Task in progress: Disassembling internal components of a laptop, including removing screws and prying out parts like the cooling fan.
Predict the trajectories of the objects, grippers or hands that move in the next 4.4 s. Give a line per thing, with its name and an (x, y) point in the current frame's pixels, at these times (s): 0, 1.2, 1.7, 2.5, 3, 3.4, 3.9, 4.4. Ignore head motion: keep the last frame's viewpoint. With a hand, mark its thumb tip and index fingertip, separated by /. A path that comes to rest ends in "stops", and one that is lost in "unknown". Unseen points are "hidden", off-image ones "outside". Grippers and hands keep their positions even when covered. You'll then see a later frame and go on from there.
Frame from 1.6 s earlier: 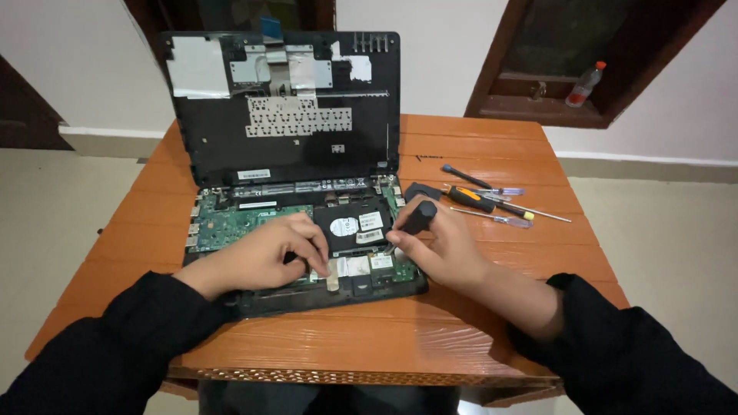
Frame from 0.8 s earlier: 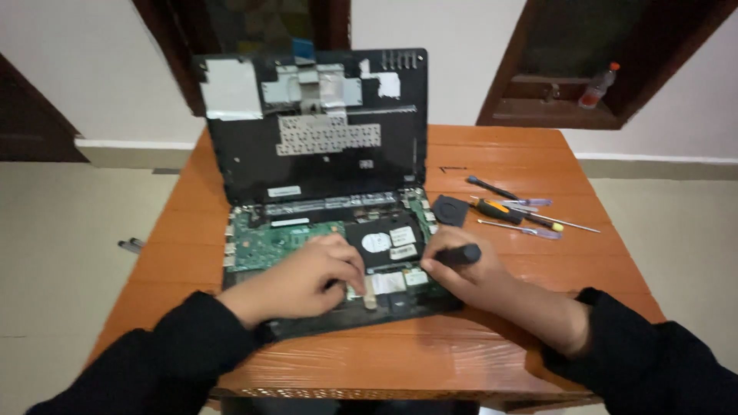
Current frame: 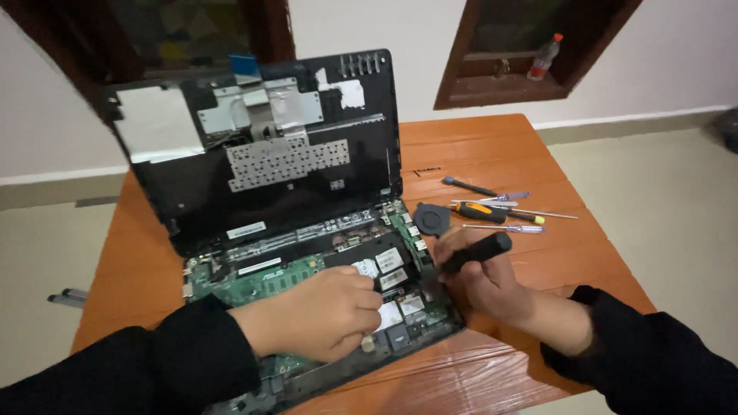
black-handled screwdriver: (460, 259) (444, 259) (440, 264) (429, 264) (422, 265) (429, 255) hidden hidden
left hand: (361, 328)/(359, 335) (366, 320)/(366, 326) (366, 318)/(365, 323) (443, 245)/(421, 258) (423, 250)/(430, 257) (447, 271)/(445, 249) (457, 266)/(429, 253) (426, 264)/(456, 274)
right hand: (473, 270)/(442, 262) (428, 271)/(420, 276) (420, 281)/(418, 272) (424, 274)/(433, 284) (436, 271)/(456, 275) (422, 283)/(422, 256) (414, 283)/(425, 270) (430, 286)/(431, 280)

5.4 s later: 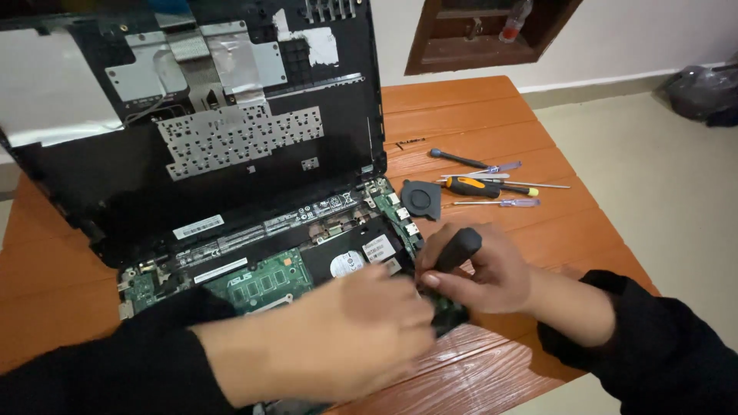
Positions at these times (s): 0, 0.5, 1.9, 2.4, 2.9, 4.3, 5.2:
black-handled screwdriver: (449, 258) (453, 255) (443, 264) (431, 264) (427, 258) (291, 293) (301, 306)
left hand: (419, 366)/(406, 348) (391, 371)/(385, 369) (399, 363)/(387, 366) (399, 361)/(385, 366) (399, 364)/(384, 372) outside outside
right hand: (428, 277)/(426, 271) (434, 274)/(432, 259) (423, 284)/(422, 264) (415, 298)/(462, 236) (462, 254)/(465, 231) (254, 328)/(272, 308) (268, 342)/(286, 321)

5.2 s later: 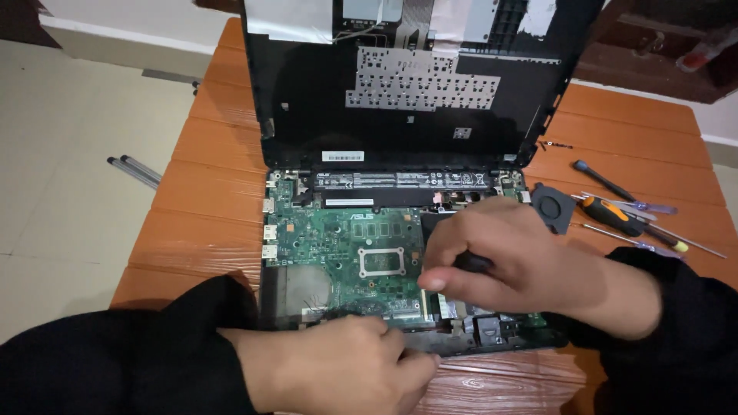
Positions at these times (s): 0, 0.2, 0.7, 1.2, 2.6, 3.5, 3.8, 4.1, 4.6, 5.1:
black-handled screwdriver: (464, 263) (468, 265) (477, 267) (477, 255) (555, 303) (587, 314) (607, 309) (584, 290) (561, 282) (583, 285)
silver-white flat ribbon cable: (457, 308) (457, 308) (457, 308) (457, 308) (486, 286) (510, 268) (512, 280) (504, 288) (503, 289) (509, 286)
left hand: (420, 399)/(409, 370) (422, 391)/(408, 369) (421, 387)/(403, 371) (384, 285)/(388, 264) (381, 266)/(373, 262) (384, 255)/(379, 253) (382, 259)/(377, 256) stops
right hand: (427, 282)/(438, 270) (429, 284)/(446, 265) (442, 291)/(457, 266) (438, 271)/(455, 260) (514, 318)/(518, 306) (540, 314)/(546, 303) (559, 308)/(569, 296) (538, 295)/(541, 282) (519, 296)/(540, 281) (536, 297)/(547, 282)

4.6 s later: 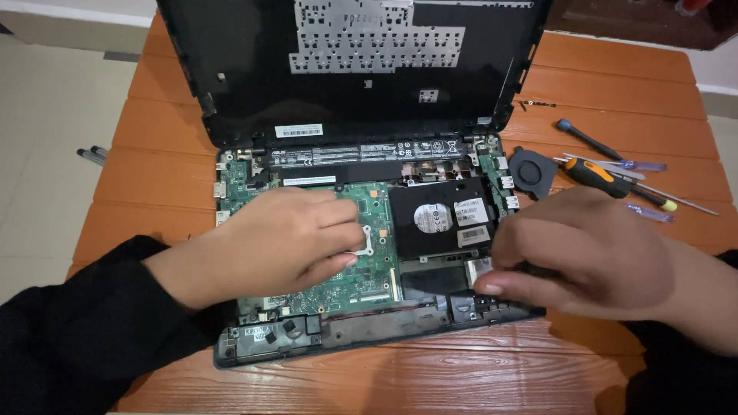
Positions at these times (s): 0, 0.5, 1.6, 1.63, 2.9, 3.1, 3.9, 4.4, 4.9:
black-handled screwdriver: (533, 271) (557, 272) (546, 280) (544, 278) (521, 219) (547, 194) (582, 159) (564, 176) (574, 186)
silver-white flat ribbon cable: (481, 273) (491, 271) (512, 288) (513, 287) (592, 328) stops
left hand: (351, 257)/(344, 251) (351, 255)/(342, 251) (356, 246)/(371, 230) (356, 245)/(370, 230) (355, 245)/(367, 238) (369, 275)/(382, 246) stops
right hand: (488, 287)/(512, 270) (507, 287)/(519, 269) (501, 295)/(526, 282) (500, 294)/(528, 280) (483, 241)/(518, 234) (508, 213)/(537, 214) (588, 192)/(591, 167) (572, 200)/(565, 180) (571, 203)/(578, 175)

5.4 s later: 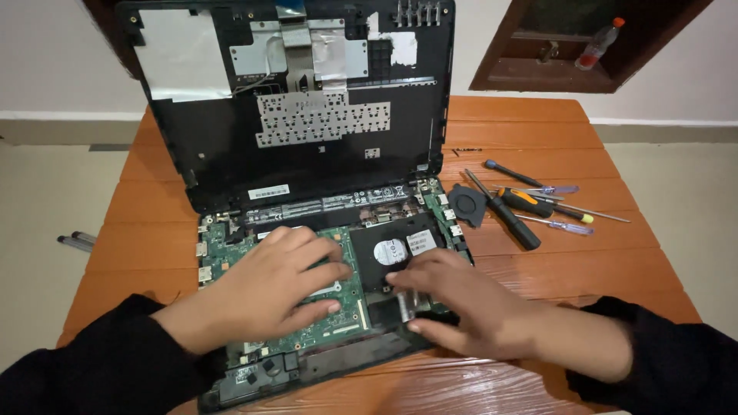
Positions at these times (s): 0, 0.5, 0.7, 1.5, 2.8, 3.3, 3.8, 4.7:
silver-white flat ribbon cable: (409, 304) (364, 312) (354, 314) (353, 314) (368, 308) (384, 302) (379, 304) (375, 308)
left hand: (337, 306)/(346, 278) (337, 308)/(345, 277) (337, 309)/(343, 278) (339, 308)/(343, 277) (337, 307)/(347, 277) (337, 303)/(345, 275) (304, 245)/(327, 237) (289, 224)/(313, 214)
right hand: (414, 325)/(390, 278) (387, 325)/(371, 313) (387, 327)/(368, 318) (382, 337)/(378, 314) (410, 313)/(382, 318) (418, 316)/(389, 313) (412, 322)/(376, 319) (416, 326)/(376, 315)

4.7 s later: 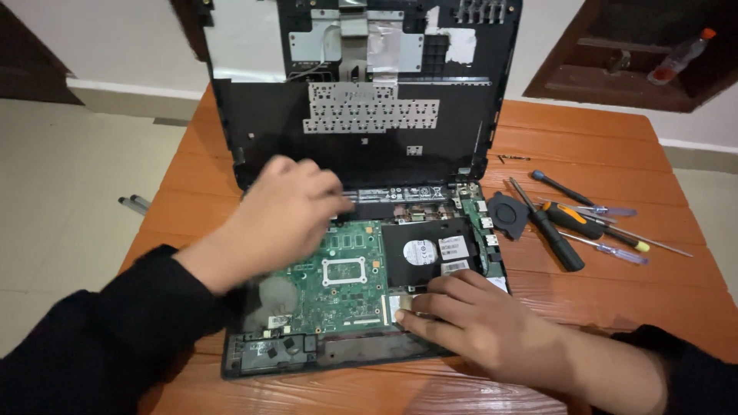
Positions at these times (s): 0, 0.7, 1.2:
left hand: (325, 212)/(350, 205) (287, 214)/(281, 211) (270, 228)/(277, 215)
right hand: (439, 331)/(400, 314) (425, 337)/(398, 315) (428, 329)/(399, 314)

